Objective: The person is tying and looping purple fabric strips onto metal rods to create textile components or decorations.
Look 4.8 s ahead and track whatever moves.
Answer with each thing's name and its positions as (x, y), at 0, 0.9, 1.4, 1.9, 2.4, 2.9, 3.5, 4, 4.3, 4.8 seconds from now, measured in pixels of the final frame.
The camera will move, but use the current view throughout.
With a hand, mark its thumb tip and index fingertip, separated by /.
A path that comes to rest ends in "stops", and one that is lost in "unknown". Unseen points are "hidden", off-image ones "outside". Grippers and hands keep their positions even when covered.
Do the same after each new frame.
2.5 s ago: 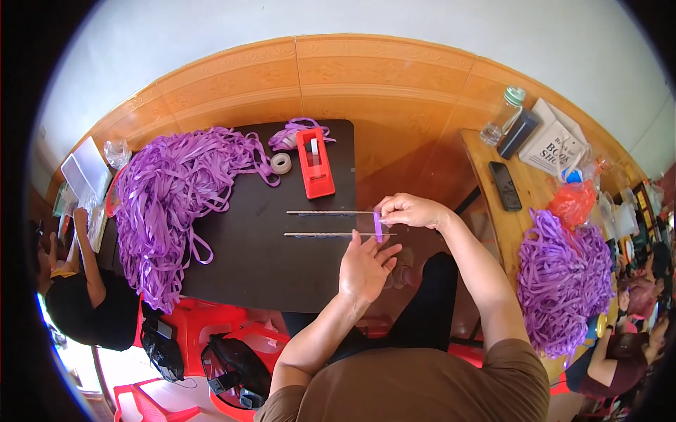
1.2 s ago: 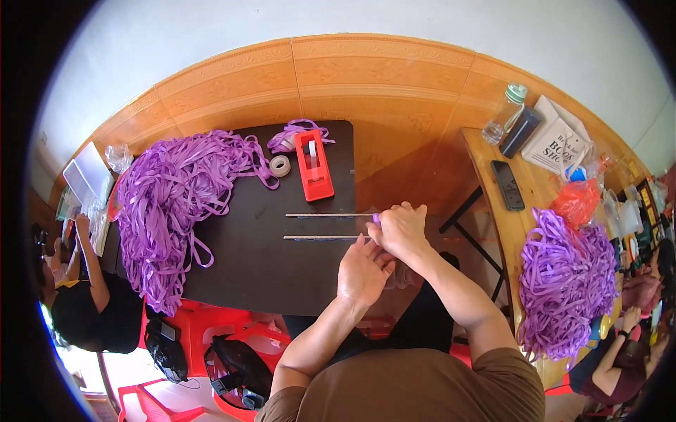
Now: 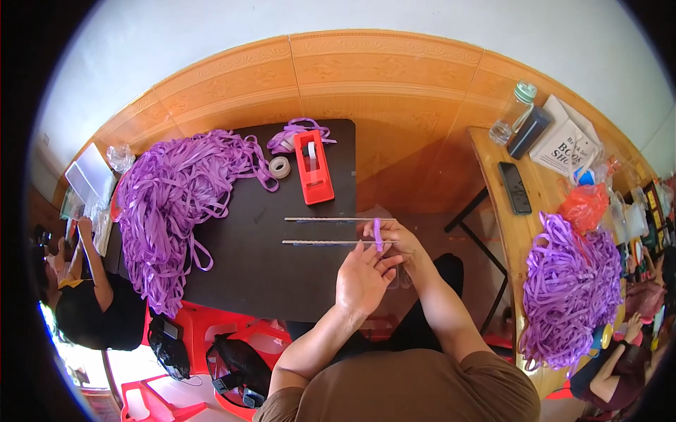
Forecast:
right hand: (372, 234)/(367, 233) (387, 222)/(396, 206) (391, 227)/(387, 215) (389, 229)/(381, 224) (384, 225)/(367, 231) (385, 230)/(367, 230) (382, 241)/(364, 231) (380, 246)/(364, 234) (377, 240)/(364, 232) (374, 242)/(371, 234)

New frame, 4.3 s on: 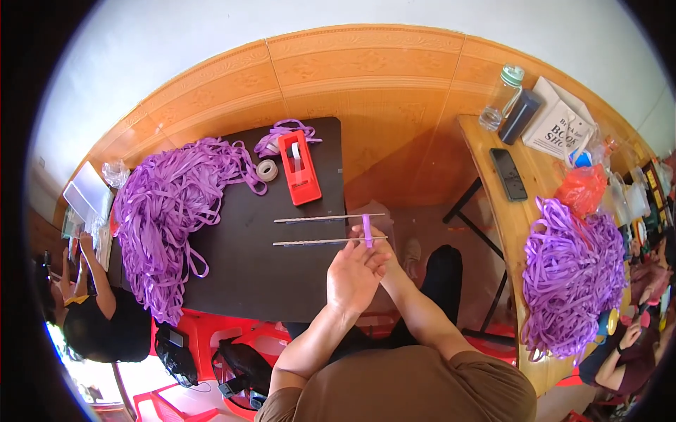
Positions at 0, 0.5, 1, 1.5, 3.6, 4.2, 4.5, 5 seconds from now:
right hand: (369, 236)/(356, 229) (367, 238)/(362, 230) (369, 238)/(363, 231) (372, 239)/(363, 218) (375, 232)/(371, 212) (394, 229)/(392, 217) (385, 219)/(385, 209) (370, 225)/(385, 186)

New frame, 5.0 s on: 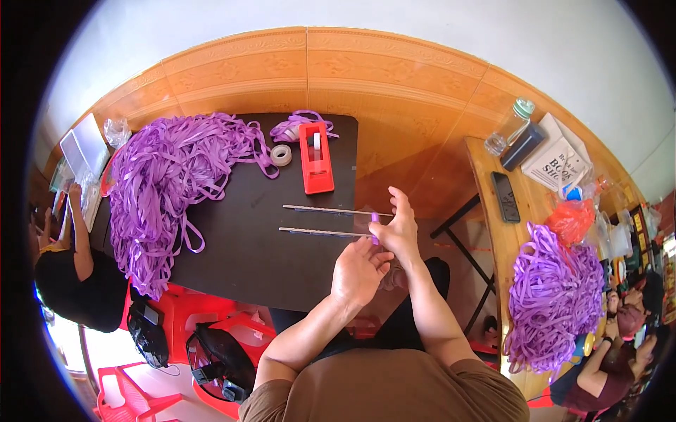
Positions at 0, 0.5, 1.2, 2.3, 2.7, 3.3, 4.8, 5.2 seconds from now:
right hand: (375, 225)/(395, 190) (403, 216)/(389, 221) (391, 225)/(377, 230) (387, 230)/(378, 231) (371, 227)/(368, 228) (376, 225)/(372, 218) (392, 213)/(403, 204) (380, 218)/(386, 203)

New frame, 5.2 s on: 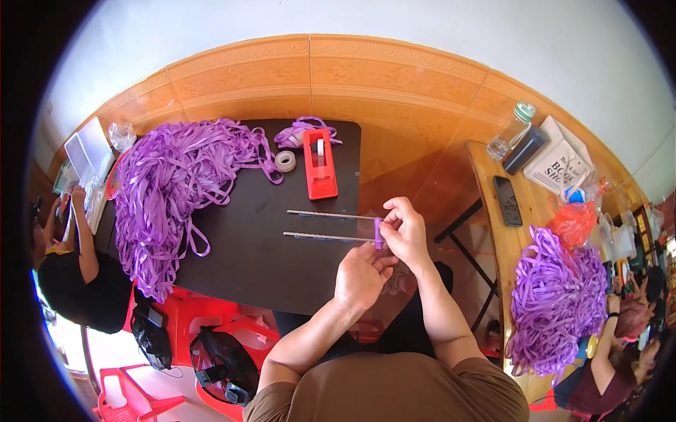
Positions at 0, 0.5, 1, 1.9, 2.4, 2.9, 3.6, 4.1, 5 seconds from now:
purple fabric strip: hidden hidden hidden hidden hidden (265, 162) (308, 230) (290, 204) (241, 206)
purple fabric strip: hidden hidden hidden hidden hidden (272, 174) (293, 273) (299, 237) (305, 218)
left hand: (364, 245)/(383, 242) (364, 246)/(383, 244) (362, 246)/(383, 243) (384, 258)/(389, 247) (361, 280)/(374, 269) (274, 190)/(272, 183) (324, 201)/(332, 201) (232, 166)/(236, 171) (279, 222)/(277, 211)
right hand: (382, 223)/(388, 208) (379, 222)/(385, 210) (384, 228)/(390, 222) (382, 222)/(382, 216) (389, 251)/(392, 244) (392, 278)/(392, 275) (318, 235)/(314, 198) (366, 231)/(356, 234) (332, 257)/(329, 243)

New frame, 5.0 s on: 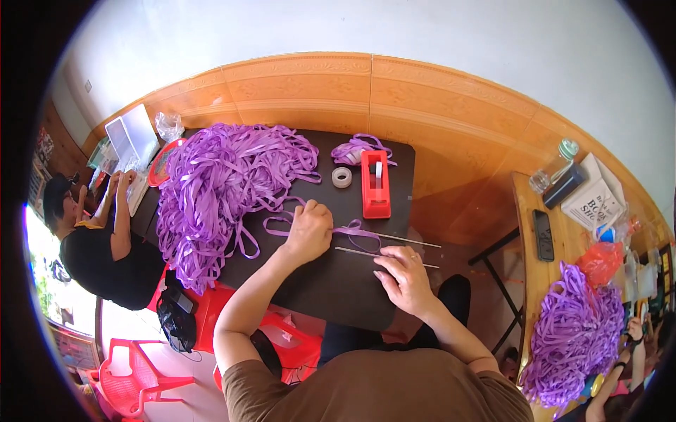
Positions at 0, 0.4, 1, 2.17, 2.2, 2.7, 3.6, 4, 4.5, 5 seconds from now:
purple fabric strip: (296, 214) (306, 151) (420, 283) (444, 286) (440, 287) (427, 290) (438, 291) (437, 258) (421, 252) (414, 274)
purple fabric strip: (354, 231) (303, 217) stops
left hand: (332, 234)/(331, 224) (290, 127)/(297, 126) (441, 257)/(439, 250) (452, 275)/(448, 288) (448, 271)/(445, 286) (435, 288)/(437, 290) (436, 297)/(444, 301) (436, 272)/(442, 267) (422, 259)/(429, 255) (414, 300)/(421, 300)
right hand: (380, 275)/(380, 262) (400, 271)/(399, 263) (435, 268)/(436, 234) (466, 285)/(465, 275) (472, 281)/(470, 276) (448, 295)/(458, 274) (453, 276)/(453, 270) (445, 247)/(443, 240) (422, 245)/(420, 236) (404, 301)/(401, 298)

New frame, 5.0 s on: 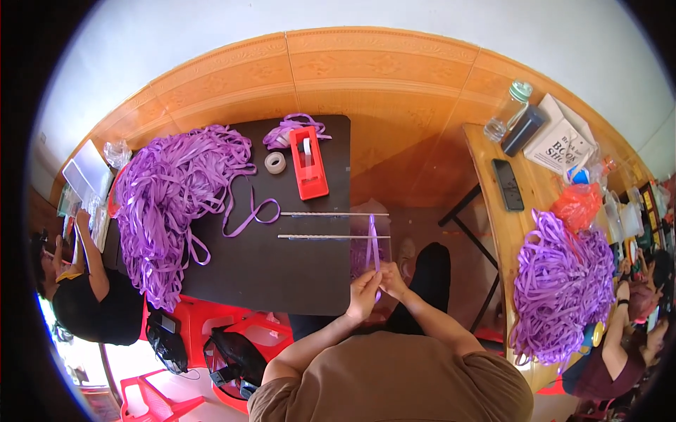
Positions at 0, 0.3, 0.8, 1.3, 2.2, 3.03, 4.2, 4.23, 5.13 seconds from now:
purple fabric strip: (374, 248) (374, 247) (370, 253) (370, 255) (375, 247) (391, 255) (412, 290) (412, 291) (386, 284)
left hand: (377, 276)/(385, 274) (376, 274)/(388, 275) (375, 293)/(372, 278) (370, 302)/(368, 298) (381, 259)/(380, 260) (409, 276)/(409, 276) (404, 276)/(417, 288) (404, 276)/(418, 288) (409, 290)/(404, 296)
right hand: (371, 277)/(367, 275) (371, 288)/(368, 282) (368, 300)/(366, 299) (369, 299)/(366, 300) (377, 311)/(375, 308) (429, 254)/(420, 248) (422, 281)/(420, 279) (423, 281)/(420, 280) (417, 282)/(415, 283)

